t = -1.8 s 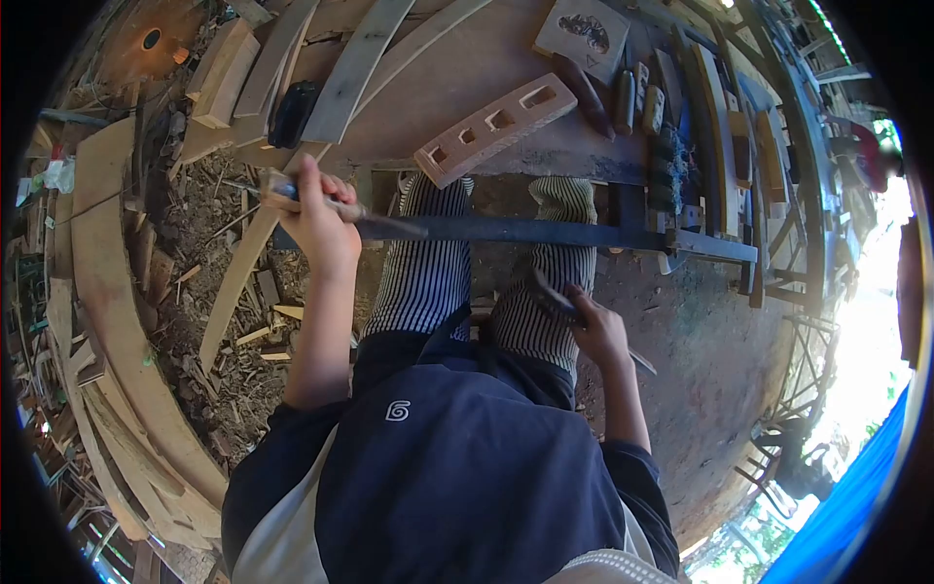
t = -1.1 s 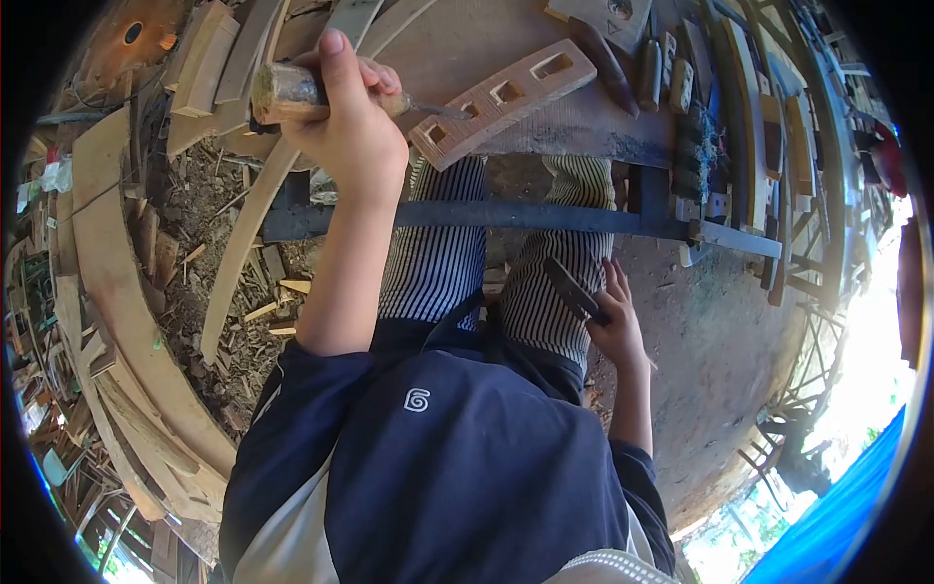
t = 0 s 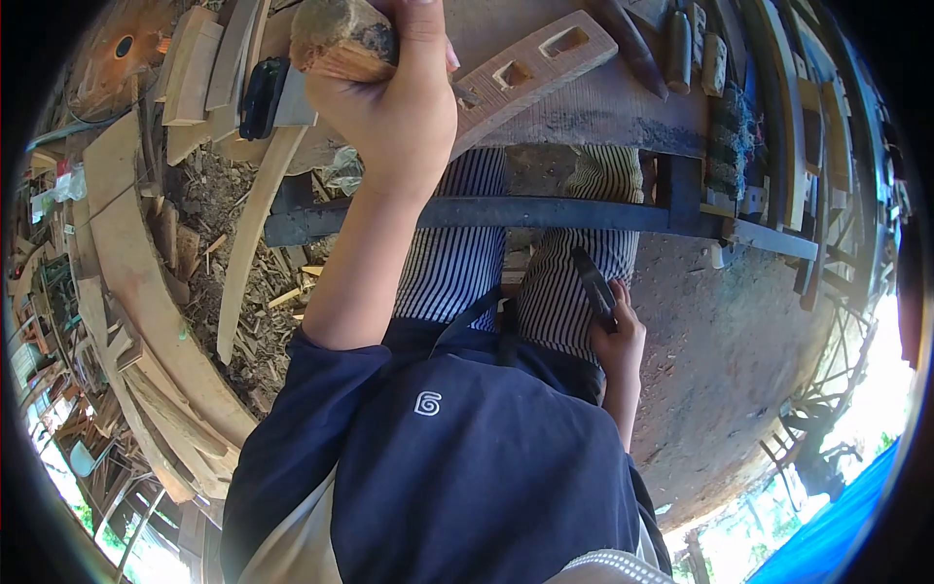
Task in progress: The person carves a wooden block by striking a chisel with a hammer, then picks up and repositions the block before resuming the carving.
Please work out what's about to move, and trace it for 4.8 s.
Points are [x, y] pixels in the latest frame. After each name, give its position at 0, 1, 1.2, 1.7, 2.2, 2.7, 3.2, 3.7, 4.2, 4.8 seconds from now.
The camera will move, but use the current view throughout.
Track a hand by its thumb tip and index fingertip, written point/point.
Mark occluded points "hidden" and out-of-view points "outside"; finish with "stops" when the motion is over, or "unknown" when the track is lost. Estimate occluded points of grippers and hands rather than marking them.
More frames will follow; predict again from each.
wooden-handled chisel: [350, 47] [446, 49] [455, 64] [442, 65] [427, 60] [413, 58] [545, 121] [579, 149] [575, 176] [591, 160]
claw hammer: [598, 296] [599, 293] [598, 293] [599, 293] [600, 290] [601, 297] [617, 315] [670, 333] [635, 323] [689, 326]
left hand: outside/[407, 33] [525, 7]/[498, 37] [534, 24]/[503, 52] [516, 19]/[503, 66] [504, 12]/[482, 46] outside/[469, 56] [615, 110]/[590, 110] [624, 150]/[602, 145] [610, 190]/[595, 164] [626, 176]/[605, 151]
right hand: [606, 317]/[611, 302] [609, 316]/[612, 301] [608, 319]/[612, 301] [607, 320]/[612, 297] [607, 322]/[613, 301] [609, 324]/[618, 314] [622, 339]/[630, 320] [638, 361]/[671, 339] [606, 364]/[647, 328] [622, 358]/[654, 328]

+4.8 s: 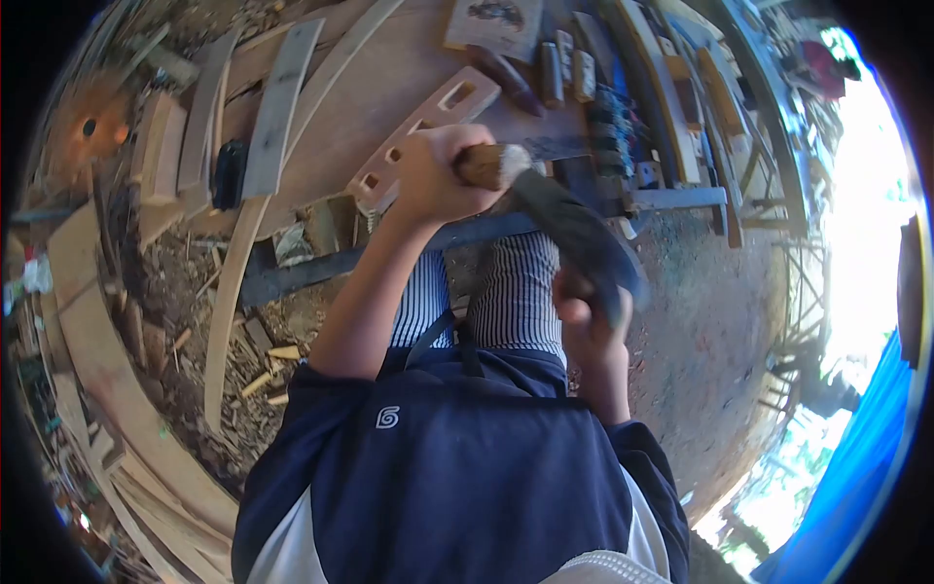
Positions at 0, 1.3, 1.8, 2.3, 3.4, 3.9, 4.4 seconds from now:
wooden-handled chisel: [479, 166] [516, 173] [503, 164] [493, 147] [526, 160] [375, 194] [387, 198]
claw hammer: [587, 255] [709, 288] [689, 269] [668, 254] [696, 252] [695, 295] [697, 315]
wooden block with four square holes: [426, 128] [426, 128] [426, 128] [426, 128] [426, 128] [428, 138] [408, 119]
left hand: [505, 170]/[486, 157] [518, 192]/[506, 163] [502, 183]/[487, 158] [499, 163]/[481, 139] [522, 172]/[506, 150] [396, 199]/[369, 200] [400, 182]/[381, 172]
right hand: [545, 296]/[561, 267] [752, 320]/[688, 277] [722, 293]/[662, 255] [706, 280]/[640, 241] [736, 275]/[664, 250] [726, 309]/[670, 286] [731, 322]/[680, 300]

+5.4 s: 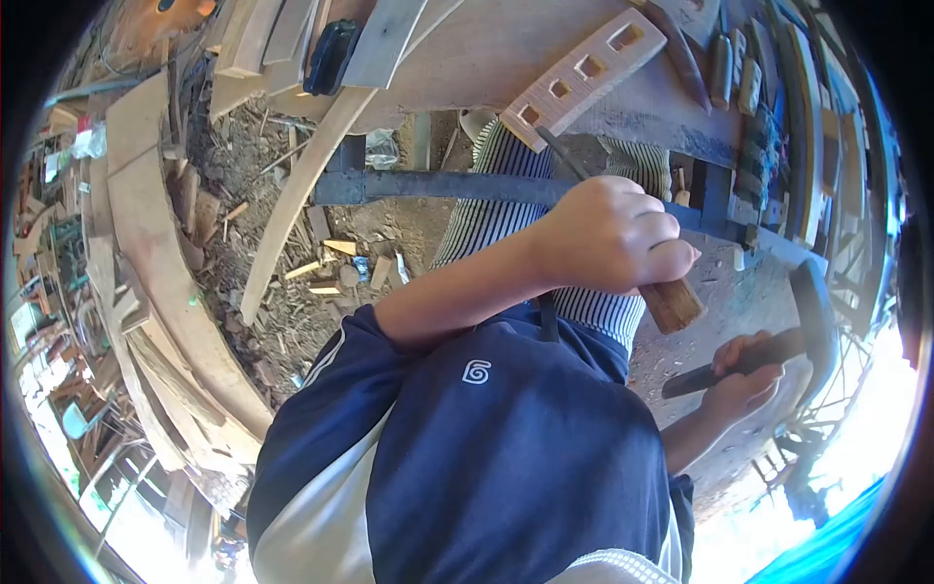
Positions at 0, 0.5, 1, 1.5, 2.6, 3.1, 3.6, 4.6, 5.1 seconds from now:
wooden-handled chisel: [651, 280] [645, 280] [641, 229] [642, 205] [660, 180] [649, 132] [641, 113] [493, 54] [481, 64]
claw hammer: [762, 355] [769, 341] [764, 330] [760, 317] [794, 386] [793, 400] [756, 253] [763, 369] [751, 376]
wooden block with four square holes: [579, 77] [579, 77] [579, 77] [579, 77] [579, 77] [579, 77] [579, 77] [564, 52] [547, 48]
left hand: [686, 257]/[661, 253] [675, 249]/[648, 250] [664, 191]/[638, 191] [663, 176]/[635, 170] [656, 184]/[665, 145] [645, 152]/[642, 107] [636, 133]/[629, 89] [521, 91]/[472, 49] [507, 87]/[477, 93]
right hand: [787, 372]/[755, 332] [789, 355]/[754, 321] [789, 339]/[749, 315] [789, 324]/[747, 305] [807, 423]/[772, 358] [805, 389]/[772, 344] [765, 266]/[732, 265] [785, 384]/[750, 359] [770, 390]/[736, 367]

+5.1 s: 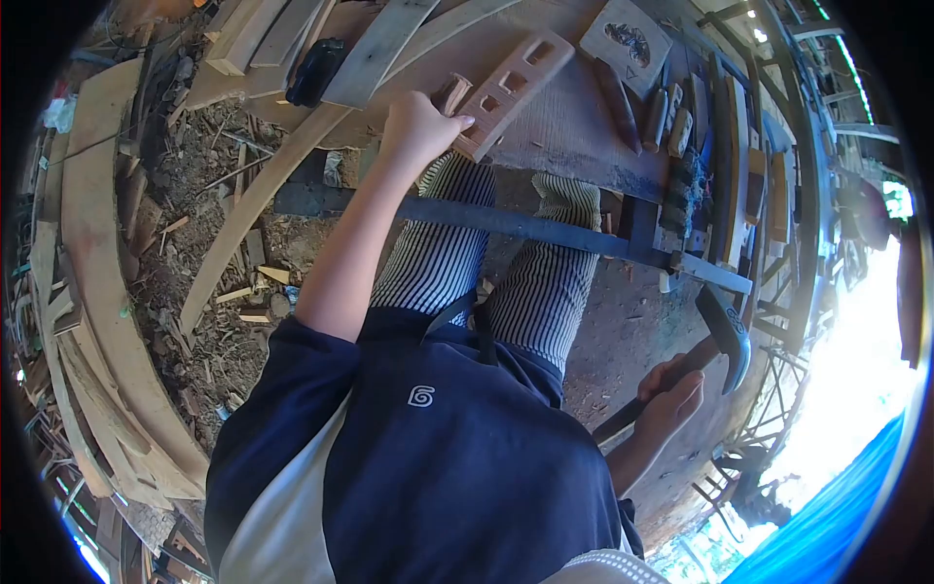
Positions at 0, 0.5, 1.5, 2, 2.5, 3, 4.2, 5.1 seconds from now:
wooden-handled chisel: [450, 99] [453, 81] [543, 57] [560, 61] [552, 63] [556, 55] [461, 40] [479, 109]
claw hammer: [686, 366] [685, 368] [678, 360] [675, 358] [782, 241] [796, 193] [686, 344] [647, 354]
wooden block with four square holes: [508, 92] [504, 133] [504, 133] [504, 133] [504, 133] [504, 133] [504, 133] [514, 84]
left hand: [469, 122]/[440, 125] [496, 83]/[482, 96] [579, 83]/[531, 84] [584, 84]/[555, 90] [590, 83]/[568, 91] [588, 80]/[571, 81] [507, 30]/[491, 58] [508, 135]/[478, 129]
right hand: [706, 374]/[670, 363] [705, 376]/[671, 365] [697, 366]/[662, 361] [699, 363]/[661, 363] [802, 259]/[728, 256] [856, 164]/[755, 175] [703, 347]/[662, 353] [655, 357]/[631, 373]

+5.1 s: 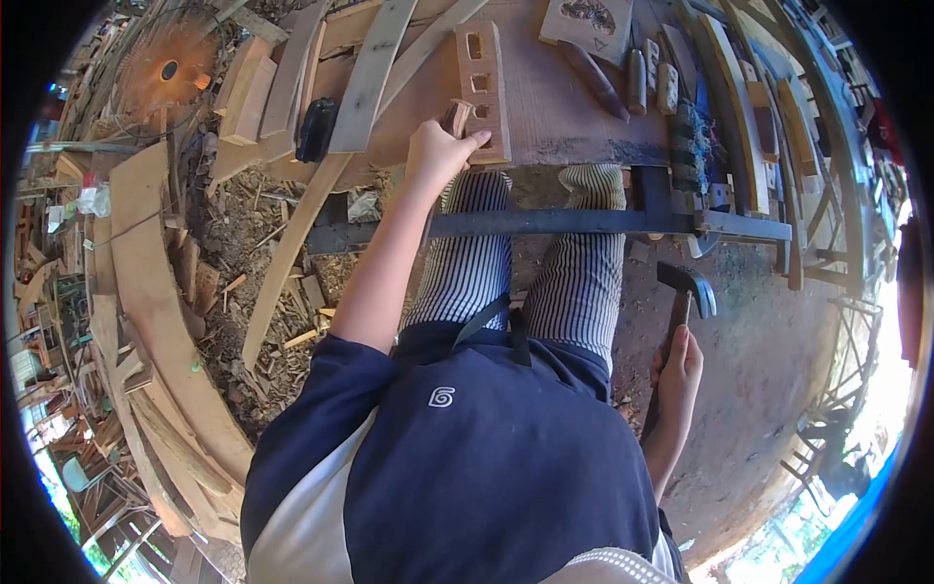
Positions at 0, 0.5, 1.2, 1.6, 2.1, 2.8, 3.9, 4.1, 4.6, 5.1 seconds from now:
wooden-handled chisel: [455, 124] [489, 135] [517, 128] [467, 36] [523, 55] [540, 50] [581, 96] [584, 92] [607, 121] [615, 199]
claw hammer: [677, 324] [674, 312] [674, 305] [670, 301] [671, 294] [670, 290] [802, 220] [745, 159] [853, 271] [798, 320]
wooden block with four square holes: [483, 92] [510, 108] [516, 134] stops
left hand: [487, 139]/[462, 142] [517, 146]/[506, 152] [523, 140]/[505, 117] [537, 27]/[525, 43] [568, 44]/[557, 54] [577, 46]/[561, 56] [598, 107]/[587, 82] [600, 106]/[585, 89] [611, 135]/[597, 119] [623, 210]/[624, 189]
right hand: [685, 325]/[665, 347] [682, 311]/[664, 336] [679, 305]/[663, 327] [676, 300]/[661, 322] [678, 294]/[664, 317] [677, 289]/[663, 314] [735, 222]/[725, 190] [720, 178]/[718, 197] [810, 227]/[767, 248] [836, 331]/[790, 319]

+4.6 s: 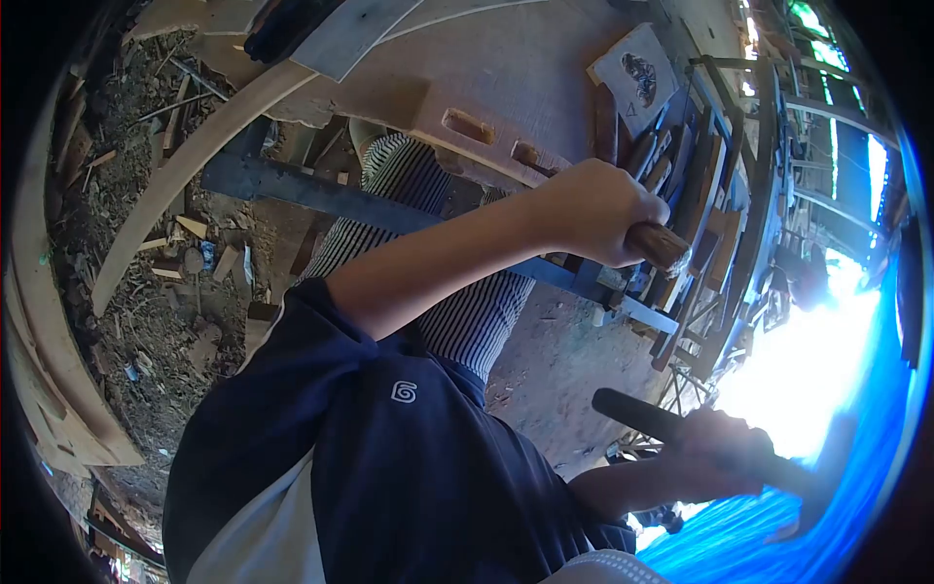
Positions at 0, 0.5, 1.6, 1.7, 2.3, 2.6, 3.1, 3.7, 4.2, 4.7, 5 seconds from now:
wooden-handled chisel: [645, 241] [607, 308] [679, 230] [678, 227] [680, 226] [677, 230] [680, 232] [672, 227] [663, 233] [549, 101] [541, 101]
claw hammer: [752, 460] [691, 449] [683, 428] [684, 427] [682, 423] [693, 420] [732, 387] [714, 386] [710, 413] [624, 442] [597, 434]
left hand: [640, 254]/[638, 232] [606, 318]/[623, 308] [689, 246]/[692, 216] [685, 242]/[688, 213] [684, 237]/[686, 213] [680, 244]/[685, 219] [672, 238]/[678, 218] [671, 238]/[674, 206] [660, 241]/[666, 212] [554, 150]/[518, 103] [531, 152]/[511, 115]
right hand: [739, 419]/[703, 410] [716, 468]/[686, 446] [712, 441]/[680, 421] [713, 441]/[677, 424] [712, 437]/[674, 422] [727, 431]/[693, 417] [750, 370]/[721, 372] [736, 382]/[723, 376] [743, 414]/[715, 405] [649, 443]/[620, 437] [613, 438]/[584, 437]

